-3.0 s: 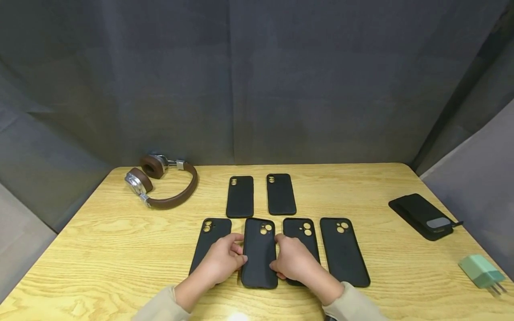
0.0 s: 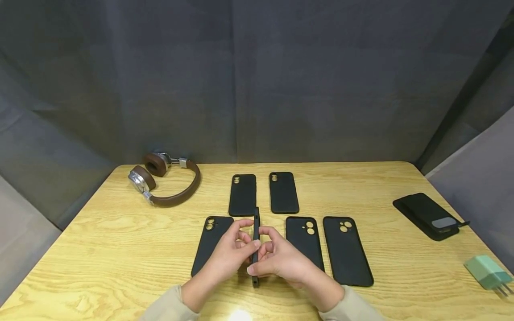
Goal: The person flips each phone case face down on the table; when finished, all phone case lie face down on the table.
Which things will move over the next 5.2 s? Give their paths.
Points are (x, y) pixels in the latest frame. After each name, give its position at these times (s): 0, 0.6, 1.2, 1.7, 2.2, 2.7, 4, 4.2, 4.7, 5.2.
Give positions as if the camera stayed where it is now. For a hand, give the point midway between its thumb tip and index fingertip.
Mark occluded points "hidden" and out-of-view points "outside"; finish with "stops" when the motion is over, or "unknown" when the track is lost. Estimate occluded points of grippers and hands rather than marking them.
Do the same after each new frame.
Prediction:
black phone case: (256, 247) (258, 237) (258, 236) (258, 244) (258, 250) stops
left hand: (264, 229) (260, 233) (255, 234) (252, 241) (254, 250) (254, 250) (265, 248) (275, 246) (290, 245) (295, 245)
right hand: (261, 245) (265, 239) (273, 241) (280, 248) (278, 257) (275, 260) (281, 256) (290, 255) (318, 249) (327, 252)

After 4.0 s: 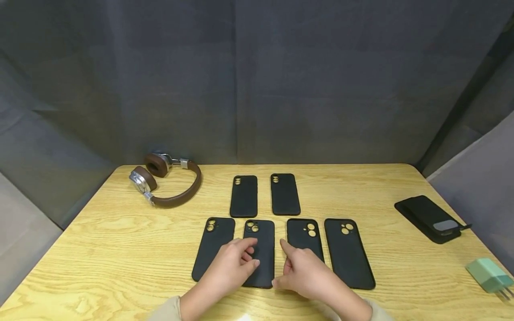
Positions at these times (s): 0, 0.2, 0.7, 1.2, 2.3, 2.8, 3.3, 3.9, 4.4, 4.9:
black phone case: (307, 251) (307, 251) (307, 251) (307, 251) (306, 252) (305, 246) (300, 240) (296, 249) stops
left hand: (266, 250) (277, 248) (291, 247) (297, 247) (297, 246) (297, 235) (296, 227) (298, 229) (298, 231) (302, 232)
right hand: (283, 258) (291, 257) (320, 251) (328, 254) (328, 251) (324, 247) (315, 244) (308, 254) (304, 256) (304, 257)

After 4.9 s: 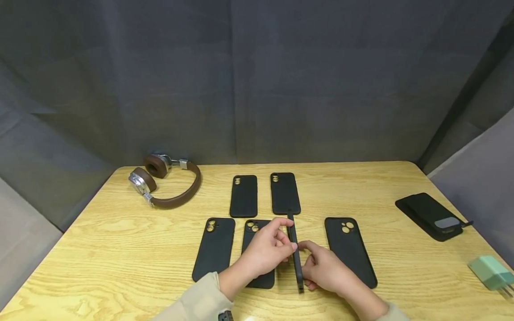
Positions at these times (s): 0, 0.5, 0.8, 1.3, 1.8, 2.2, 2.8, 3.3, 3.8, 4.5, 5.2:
black phone case: (296, 252) (297, 252) (298, 252) (299, 252) (303, 248) (304, 245) (304, 243) (304, 247) (304, 249) stops
left hand: (302, 232) (304, 233) (306, 233) (308, 233) (309, 230) (303, 233) (300, 233) (299, 243) (302, 249) (300, 253) (302, 249)
right hand: (304, 257) (309, 245) (309, 247) (308, 245) (309, 245) (312, 243) (320, 242) (326, 247) (323, 256) (317, 260) (322, 252)

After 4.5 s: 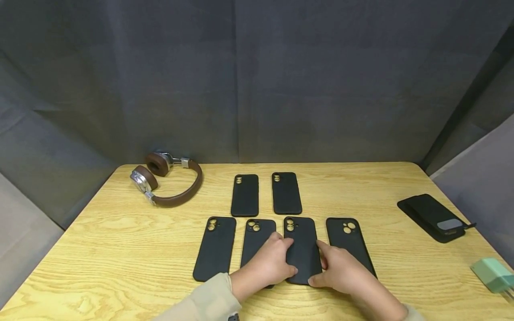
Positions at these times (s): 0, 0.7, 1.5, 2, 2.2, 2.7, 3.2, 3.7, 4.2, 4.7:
black phone case: (352, 251) (352, 251) (352, 251) (352, 251) (352, 251) (351, 252) (352, 252) (345, 246) (337, 245) (335, 247)
left hand: (301, 253) (303, 249) (330, 247) (338, 246) (339, 245) (341, 244) (339, 241) (339, 232) (339, 230) (343, 234)
right hand: (318, 260) (323, 253) (356, 241) (368, 246) (368, 246) (368, 245) (369, 246) (359, 245) (348, 245) (346, 248)

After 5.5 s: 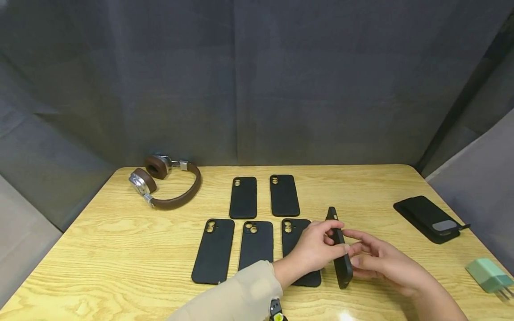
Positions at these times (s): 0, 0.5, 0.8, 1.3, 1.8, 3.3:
black phone case: (340, 248) (341, 248) (340, 248) (340, 236) (345, 234) (345, 248)
left hand: (352, 234) (353, 235) (352, 234) (336, 228) (336, 235) (340, 245)
right hand: (352, 241) (349, 242) (348, 242) (354, 236) (364, 235) (363, 255)

